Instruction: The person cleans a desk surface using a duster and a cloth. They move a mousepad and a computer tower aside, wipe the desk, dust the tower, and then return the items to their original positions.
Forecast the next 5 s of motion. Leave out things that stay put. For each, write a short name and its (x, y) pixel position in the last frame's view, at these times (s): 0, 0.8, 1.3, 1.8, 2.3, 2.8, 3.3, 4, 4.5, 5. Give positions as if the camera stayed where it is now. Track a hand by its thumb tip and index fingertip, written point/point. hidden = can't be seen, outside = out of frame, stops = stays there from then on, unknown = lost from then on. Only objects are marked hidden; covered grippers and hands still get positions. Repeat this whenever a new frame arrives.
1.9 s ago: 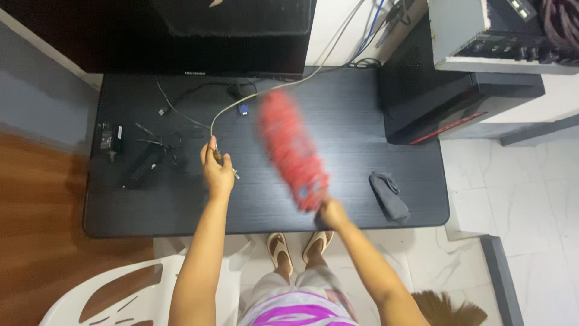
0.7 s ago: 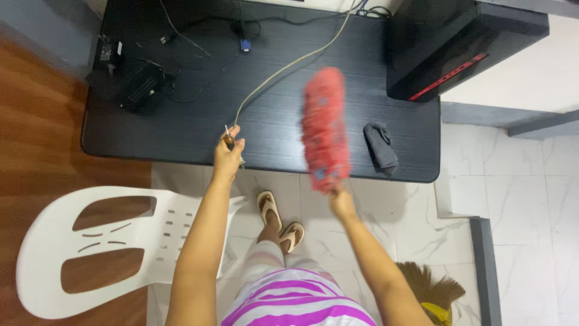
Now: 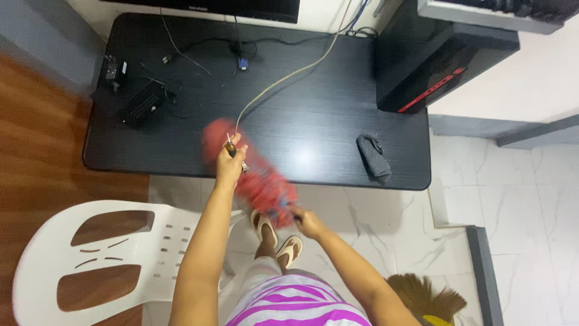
red fluffy duster with blue handle: (255, 177) (302, 112) (308, 110) stops
dark grey cloth: (373, 158) (373, 158) (373, 158) (373, 158) (373, 158) (373, 158) (373, 158) (377, 170) (363, 155) (359, 143)
black mousepad with red logo: outside outside outside outside (357, 125) (401, 143) (419, 141) (406, 142) stops
small screwdriver: (231, 148) (239, 88) (223, 42) outside (334, 99) (383, 115) (400, 127) (380, 147) (369, 138) (365, 127)
beige power cable: (285, 78) (296, 61) (268, 75) (268, 78) stops
left hand: (246, 147)/(239, 134) (252, 105)/(252, 90) (241, 73)/(240, 58) (242, 16)/outside (319, 126)/(326, 112) (365, 137)/(367, 117) (384, 146)/(384, 129) (374, 162)/(359, 159) (362, 156)/(350, 146) (358, 146)/(347, 139)
right hand: (298, 217)/(289, 206) (317, 121)/(319, 117) outside (310, 44)/(295, 25) (381, 144)/(378, 144) (425, 156)/(421, 157) (422, 159)/(423, 163) (398, 163)/(394, 168) (393, 166)/(391, 169) (384, 166)/(381, 175)

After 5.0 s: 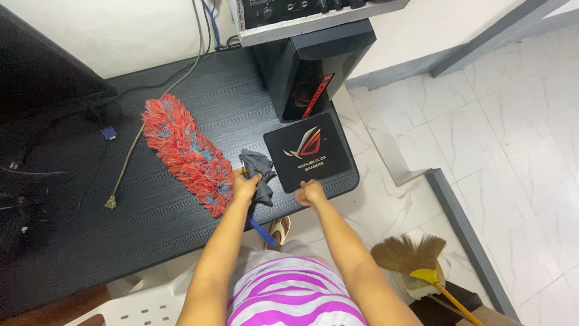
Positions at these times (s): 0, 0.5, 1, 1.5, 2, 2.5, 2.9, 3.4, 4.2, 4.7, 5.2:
red fluffy duster with blue handle: (190, 158) (190, 158) (190, 158) (190, 158) (190, 158) (192, 167) (187, 165) (136, 163) stops
dark grey cloth: (258, 175) (279, 174) (272, 201) (273, 200) (271, 201) (261, 216) (253, 196) stops
small screwdriver: (243, 170) (260, 161) (263, 162) (285, 153) (307, 158) (300, 171) (300, 171) hidden hidden hidden hidden
flat black box device: outside outside outside outside outside outside outside outside (0, 226) (4, 225) (32, 216)
left hand: (262, 174)/(250, 170) (270, 162)/(264, 161) (267, 157)/(268, 154) (271, 168)/(259, 152) (268, 182)/(258, 169) (204, 191)/(194, 181) (138, 209)/(134, 199) (47, 226)/(32, 220) outside outside (10, 242)/outside
right hand: (297, 182)/(298, 191) (278, 181)/(284, 165) (277, 181)/(282, 168) (286, 167)/(288, 161) (308, 162)/(312, 159) (237, 194)/(238, 184) (222, 196)/(208, 184) (145, 196)/(134, 175) (27, 220)/(18, 194) (15, 221)/(23, 191) (57, 218)/(56, 187)

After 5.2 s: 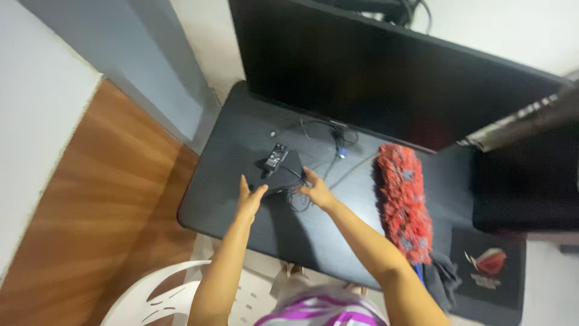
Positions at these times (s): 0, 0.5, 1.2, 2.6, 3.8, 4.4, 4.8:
flat black box device: (276, 176) (333, 210) (357, 208) (351, 221) stops
black power adapter: (276, 158) (342, 195) (362, 187) (340, 193) (329, 200) (273, 216) (264, 221)
left hand: (266, 187)/(243, 177) (319, 221)/(298, 200) (335, 227)/(322, 207) (331, 168)/(335, 170) (316, 204)/(315, 185) (267, 191)/(270, 200) (260, 196)/(254, 199)
right hand: (298, 190)/(303, 168) (350, 235)/(361, 215) (371, 213)/(377, 206) (362, 189)/(363, 184) (335, 188)/(335, 181) (353, 190)/(356, 177) (356, 226)/(359, 198)

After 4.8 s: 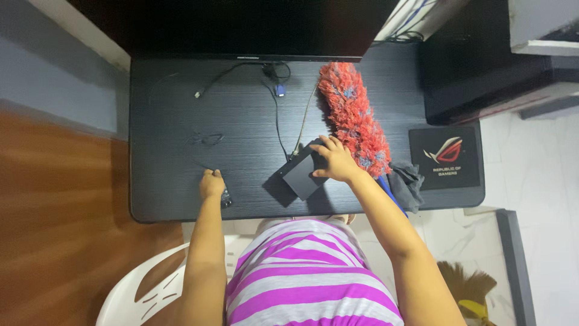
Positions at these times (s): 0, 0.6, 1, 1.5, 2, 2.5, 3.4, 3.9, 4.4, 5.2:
red fluffy duster with blue handle: (354, 121) (354, 121) (348, 132) (348, 137) (389, 130) (385, 127) stops
dark grey cloth: (406, 186) (406, 186) (406, 186) (406, 186) (406, 186) (394, 182) (360, 172) (338, 152) (332, 174) (345, 159)
flat black box device: (306, 170) (311, 170) (319, 166) (318, 163) (264, 143) (264, 135) (231, 129) (229, 134) (222, 142) (222, 142)
left hand: (217, 170)/(212, 174) (253, 164)/(232, 151) (320, 194)/(314, 154) (314, 191)/(311, 147) (280, 167)/(251, 128) (282, 154)/(251, 117) (251, 146)/(216, 115) (262, 142)/(236, 112) (317, 153)/(323, 142) (309, 170)/(319, 140)
right hand: (316, 176)/(313, 147) (333, 152)/(339, 133) (356, 160)/(368, 139) (349, 170)/(357, 145) (371, 167)/(381, 150) (388, 181)/(395, 174) (372, 143)/(368, 141) (363, 144)/(358, 145) (352, 157)/(347, 151) (370, 164)/(367, 157)

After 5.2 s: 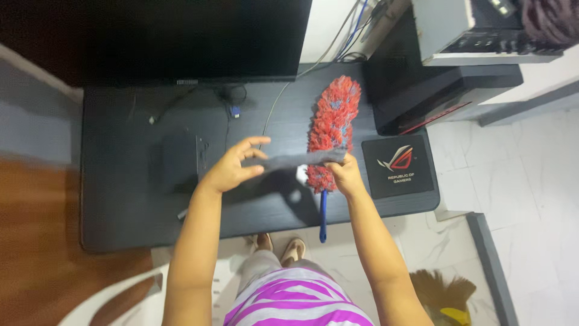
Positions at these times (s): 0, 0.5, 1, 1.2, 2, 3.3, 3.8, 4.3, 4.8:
red fluffy duster with blue handle: (332, 136) (332, 136) (332, 138) (334, 138) (353, 129) stops
dark grey cloth: (297, 161) (283, 192) (282, 190) (284, 189) (317, 183) (292, 120) (287, 122) (261, 140) (292, 91)
black cable with blue VGA plug: (234, 109) (234, 109) (234, 109) (234, 109) (234, 109) (252, 99) (250, 127) (230, 127) (242, 84)
left hand: (261, 175)/(268, 146) (262, 211)/(262, 196) (293, 197)/(297, 181) (288, 186)/(287, 167) (265, 168)/(265, 156) (250, 109)/(240, 97) (251, 117)/(245, 107) (234, 114)/(230, 103) (241, 91)/(239, 80)
right hand: (327, 165)/(324, 159) (317, 194)/(316, 191) (320, 198)/(334, 178) (336, 195)/(345, 179) (294, 179)/(301, 161) (279, 119)/(282, 105) (276, 121)/(280, 108) (248, 138)/(243, 127) (284, 80)/(292, 72)

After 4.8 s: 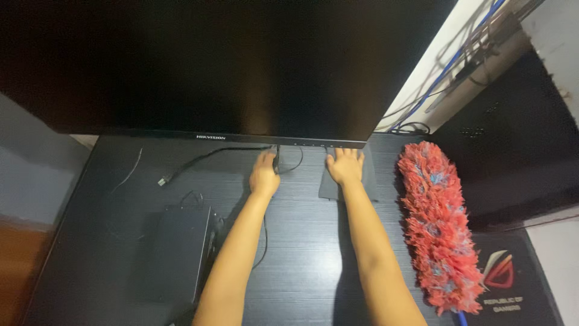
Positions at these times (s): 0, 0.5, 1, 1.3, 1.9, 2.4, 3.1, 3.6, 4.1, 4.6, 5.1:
dark grey cloth: (347, 177) (313, 181) (324, 220) (325, 231) (392, 308) (291, 255) outside (371, 324) (332, 322) outside (285, 316)
beige power cable: hidden hidden (312, 158) (298, 160) (310, 188) (285, 190) (313, 191) (315, 188) (332, 192) (340, 183) (335, 186)
flat black box device: (179, 254) (179, 254) (179, 254) (179, 254) (179, 254) (179, 254) (179, 254) (179, 254) (179, 254) (179, 254) (198, 255)
black cable with blue VGA plug: (280, 165) (272, 156) (277, 165) (281, 192) (224, 312) (228, 262) (273, 261) (279, 263) (288, 267) (290, 266) (288, 262)
black cable with silver plug: (199, 158) (182, 156) (202, 173) (219, 215) (304, 252) (290, 245) (303, 238) (307, 228) (319, 229) (224, 238) (229, 246)
left hand: (275, 169)/(274, 156) (263, 156)/(258, 138) (263, 170)/(263, 160) (268, 202)/(268, 189) (245, 263)/(244, 238) (230, 264)/(230, 246) (255, 272)/(260, 254) (259, 279)/(265, 259) (271, 281)/(274, 259) (288, 284)/(286, 250) (213, 316)/(149, 280)
right hand: (328, 157)/(337, 146) (286, 166)/(286, 155) (298, 212)/(289, 195) (299, 224)/(295, 205) (365, 287)/(364, 266) (255, 250)/(252, 227) outside (391, 307)/(379, 286) outside/(301, 300) outside (294, 304)/(278, 287)

